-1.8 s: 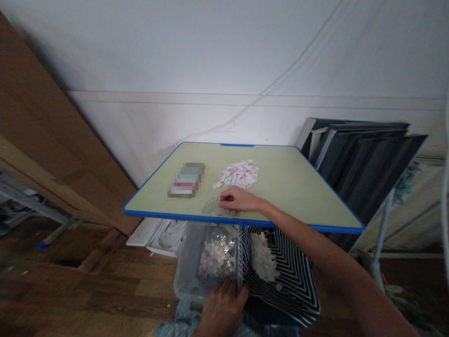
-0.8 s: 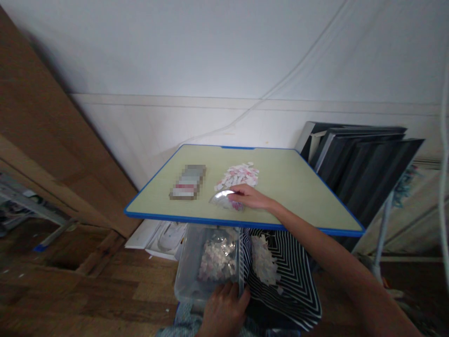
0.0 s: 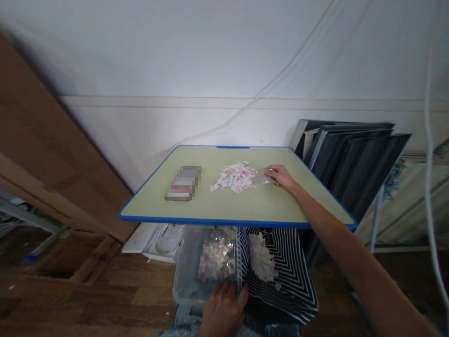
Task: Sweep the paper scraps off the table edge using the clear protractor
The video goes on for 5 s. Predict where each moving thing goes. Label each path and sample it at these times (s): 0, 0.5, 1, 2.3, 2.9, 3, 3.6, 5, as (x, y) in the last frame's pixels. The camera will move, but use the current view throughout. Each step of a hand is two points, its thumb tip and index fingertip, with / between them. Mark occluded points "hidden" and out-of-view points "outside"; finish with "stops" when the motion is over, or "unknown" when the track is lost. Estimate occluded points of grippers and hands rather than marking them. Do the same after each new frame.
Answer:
clear plastic protractor: (263, 177) (264, 176) (263, 183) (256, 192) (257, 184) stops
right hand: (261, 171)/(259, 168) (263, 172)/(267, 177) (260, 178)/(265, 183) (256, 186)/(263, 190) (256, 180)/(263, 185) (256, 182)/(263, 188) stops

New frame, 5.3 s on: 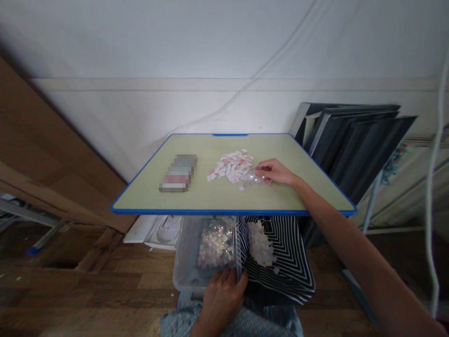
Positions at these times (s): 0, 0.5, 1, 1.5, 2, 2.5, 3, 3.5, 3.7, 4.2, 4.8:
clear plastic protractor: (255, 177) (259, 172) (263, 177) (262, 177) (260, 174) (261, 172) (263, 179) (262, 173) stops
small square white paper scrap: (241, 188) (243, 185) (252, 192) (251, 191) (249, 186) (250, 187) (250, 187) (250, 187) (250, 187) (251, 184) (253, 187)
right hand: (253, 174)/(259, 179) (255, 171)/(263, 175) (260, 172)/(268, 176) stops

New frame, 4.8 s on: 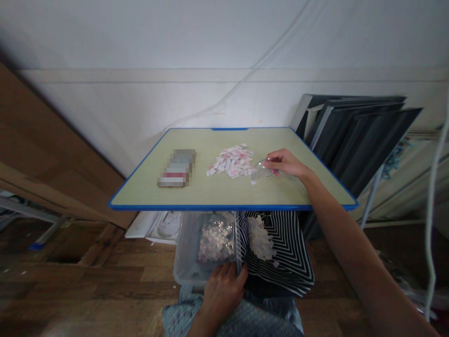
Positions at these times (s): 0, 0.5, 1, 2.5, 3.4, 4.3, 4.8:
clear plastic protractor: (263, 169) (260, 171) (261, 169) (267, 183) (268, 184) (266, 163) (266, 166)
small square white paper scrap: (253, 183) (252, 182) (252, 180) (260, 198) (266, 206) stops
right hand: (261, 167)/(271, 171) (259, 167)/(268, 172) (258, 166)/(267, 170) (263, 179)/(271, 180) (264, 180)/(273, 182) (263, 160)/(272, 165) (263, 164)/(273, 168)

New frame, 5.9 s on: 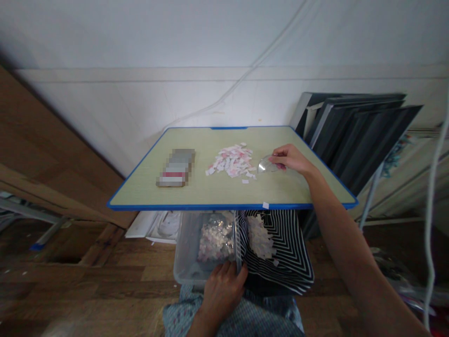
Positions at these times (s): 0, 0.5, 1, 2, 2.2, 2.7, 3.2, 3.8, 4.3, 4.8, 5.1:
clear plastic protractor: (269, 164) (268, 165) (269, 166) (270, 177) (269, 177) (272, 187) (272, 186) (263, 171) (263, 171) (265, 182) (264, 184)
narrow white paper scrap: (252, 176) (255, 180) (255, 180) (259, 191) (260, 192) (268, 201) (269, 205) stops
small clump of white paper scraps: (246, 181) (246, 181) (246, 181) (246, 181) (246, 181) (246, 181) (246, 181) (246, 180) (253, 191) (256, 195) (256, 196)
right hand: (265, 162)/(278, 166) (265, 162)/(276, 167) (266, 163)/(279, 167) (266, 172)/(276, 175) (266, 172)/(276, 176) (268, 182)/(279, 183) (268, 181)/(279, 182) (262, 168)/(272, 173) (261, 167)/(271, 172) (263, 177)/(273, 180) (261, 179)/(273, 181)

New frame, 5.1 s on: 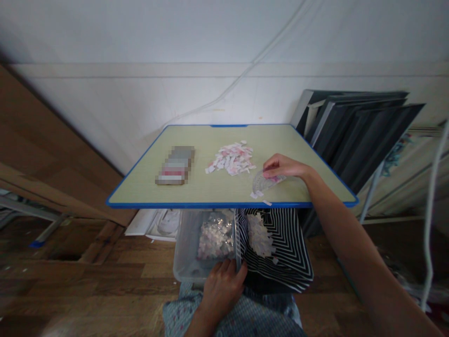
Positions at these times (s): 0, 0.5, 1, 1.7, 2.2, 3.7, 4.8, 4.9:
clear plastic protractor: (265, 183) (269, 179) (270, 186) (269, 184) (270, 187) (259, 175) (258, 171) (255, 173)
small clump of white paper scraps: (256, 195) (261, 199) (261, 203) (264, 202) hidden hidden hidden hidden
right hand: (262, 177)/(273, 180) (267, 174)/(278, 177) (267, 182)/(279, 182) (267, 182)/(278, 182) (267, 182)/(278, 182) (258, 173)/(271, 178) (256, 168)/(268, 172) (254, 170)/(268, 174)

